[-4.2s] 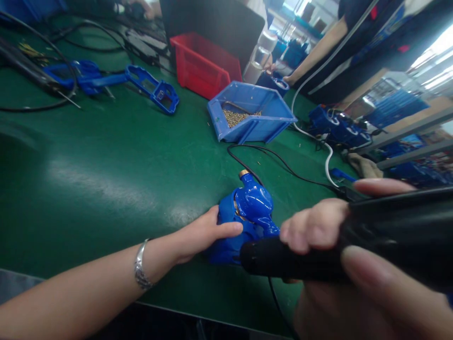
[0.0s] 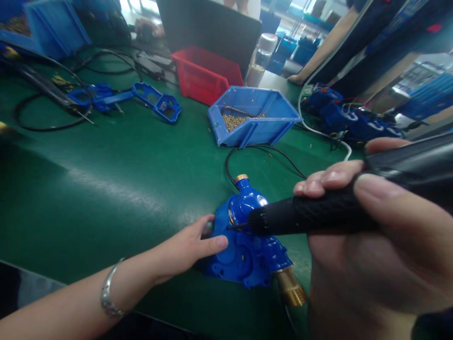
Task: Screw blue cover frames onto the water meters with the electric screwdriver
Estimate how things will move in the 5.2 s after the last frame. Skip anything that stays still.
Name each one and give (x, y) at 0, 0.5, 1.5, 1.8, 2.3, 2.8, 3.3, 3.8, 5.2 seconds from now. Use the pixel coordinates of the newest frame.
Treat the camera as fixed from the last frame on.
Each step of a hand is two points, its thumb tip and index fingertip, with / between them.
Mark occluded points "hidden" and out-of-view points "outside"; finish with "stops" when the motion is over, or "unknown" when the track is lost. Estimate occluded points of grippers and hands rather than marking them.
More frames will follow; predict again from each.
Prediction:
black electric screwdriver: (361, 196) (318, 190) (311, 197) (311, 197) (321, 221) stops
blue water meter with cover fitted: (244, 241) (246, 241) (240, 231) (241, 233) (237, 240) (226, 242) (244, 256) (240, 252) (234, 234)
left hand: (230, 234)/(222, 217) (235, 239)/(228, 220) (225, 237)/(218, 223) (207, 222)/(191, 198) (304, 258)/(290, 238) (281, 264)/(283, 249) (276, 269)/(280, 243) (248, 262)/(255, 232) (319, 327)/(320, 278)
right hand: (363, 178)/(395, 143) (272, 198)/(296, 168) unknown

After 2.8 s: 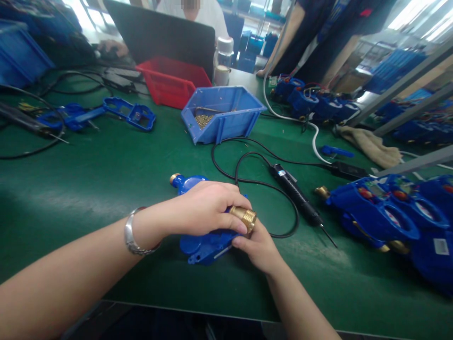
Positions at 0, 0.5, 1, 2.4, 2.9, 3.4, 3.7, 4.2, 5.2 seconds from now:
blue water meter with cover fitted: (209, 225) (222, 230) (217, 227) (214, 216) (248, 232) (237, 239) (232, 231) (209, 211) (212, 207)
left hand: (248, 226)/(251, 216) (231, 222)/(237, 205) (204, 218)/(216, 200) (269, 259)/(271, 225) (198, 280)/(201, 294) (208, 257)/(218, 266) (218, 239)/(220, 206) (206, 205)/(213, 191) (203, 245)/(216, 204)
right hand: (230, 239)/(230, 208) (247, 201)/(243, 198) (237, 194)/(234, 194) (244, 209)/(244, 206) (269, 215)/(257, 209) (259, 218)/(246, 211) (260, 185)/(240, 198) unknown

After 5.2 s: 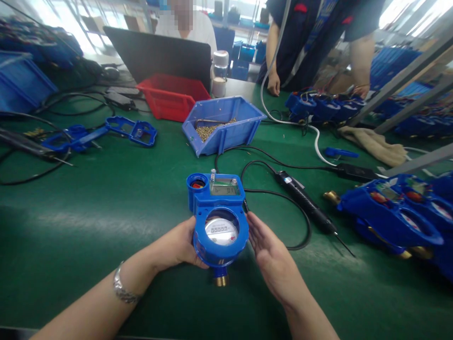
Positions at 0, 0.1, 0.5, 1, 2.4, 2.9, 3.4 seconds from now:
blue water meter with cover fitted: (219, 222) (220, 222) (215, 222) (216, 220) (230, 230) (264, 253) (239, 236)
left hand: (215, 269)/(224, 220) (213, 271)/(224, 224) (218, 267)/(221, 228) (224, 263)/(214, 228) (215, 212)/(223, 204) (250, 285)/(224, 211) (221, 254)/(202, 202)
right hand: (251, 251)/(243, 212) (225, 285)/(235, 225) (205, 260)/(231, 227) (201, 254)/(228, 225) (244, 224)/(240, 204) (267, 215)/(239, 221) (235, 205)/(226, 211)

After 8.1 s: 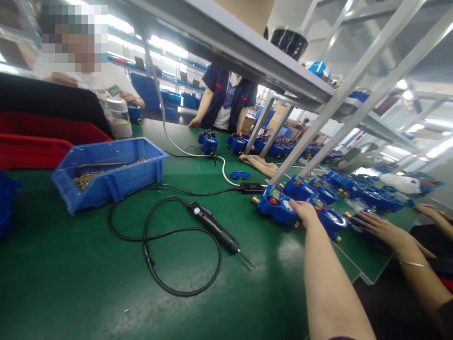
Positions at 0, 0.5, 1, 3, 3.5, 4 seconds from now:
blue water meter with exposed display: (279, 206) (276, 209) (199, 274) hidden outside outside
blue water meter with exposed display: (327, 219) (327, 219) (327, 219) hidden hidden (260, 273)
right hand: (289, 198)/(290, 200) (285, 205)/(279, 206) (189, 271)/(199, 247) unknown

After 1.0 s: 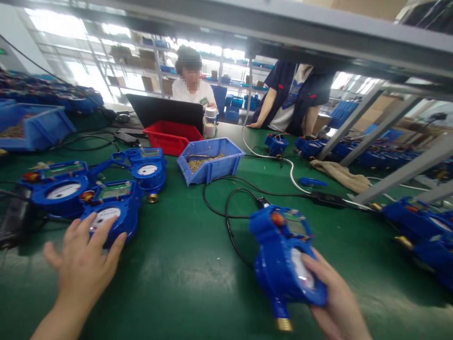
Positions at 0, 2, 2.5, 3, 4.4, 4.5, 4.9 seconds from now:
blue water meter with exposed display: (287, 260) hidden (156, 226) stops
blue water meter with exposed display: (437, 253) hidden hidden (353, 292) (242, 255) (243, 253) (241, 259)

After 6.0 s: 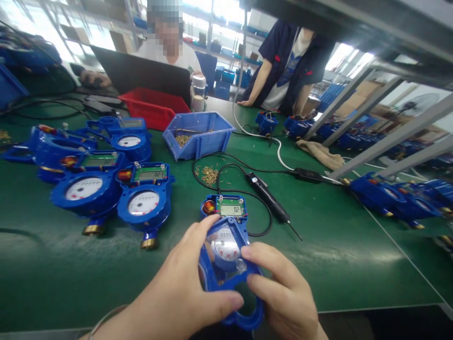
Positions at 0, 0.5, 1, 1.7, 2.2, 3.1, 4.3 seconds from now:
blue cover frame with window: (230, 272) (207, 295) (213, 288) (253, 268) (300, 245) (242, 184) (231, 203)
left hand: (232, 282)/(217, 215) (206, 259)/(210, 253) (215, 256)/(209, 265) (250, 316)/(248, 252) (202, 238)/(211, 238) (211, 216)/(216, 213) (215, 212)/(213, 194)
right hand: (254, 282)/(242, 286) (226, 326)/(234, 337) (226, 306)/(228, 263) (269, 319)/(253, 231) (317, 276)/(294, 213) (241, 204)/(244, 175) (229, 216)/(228, 186)

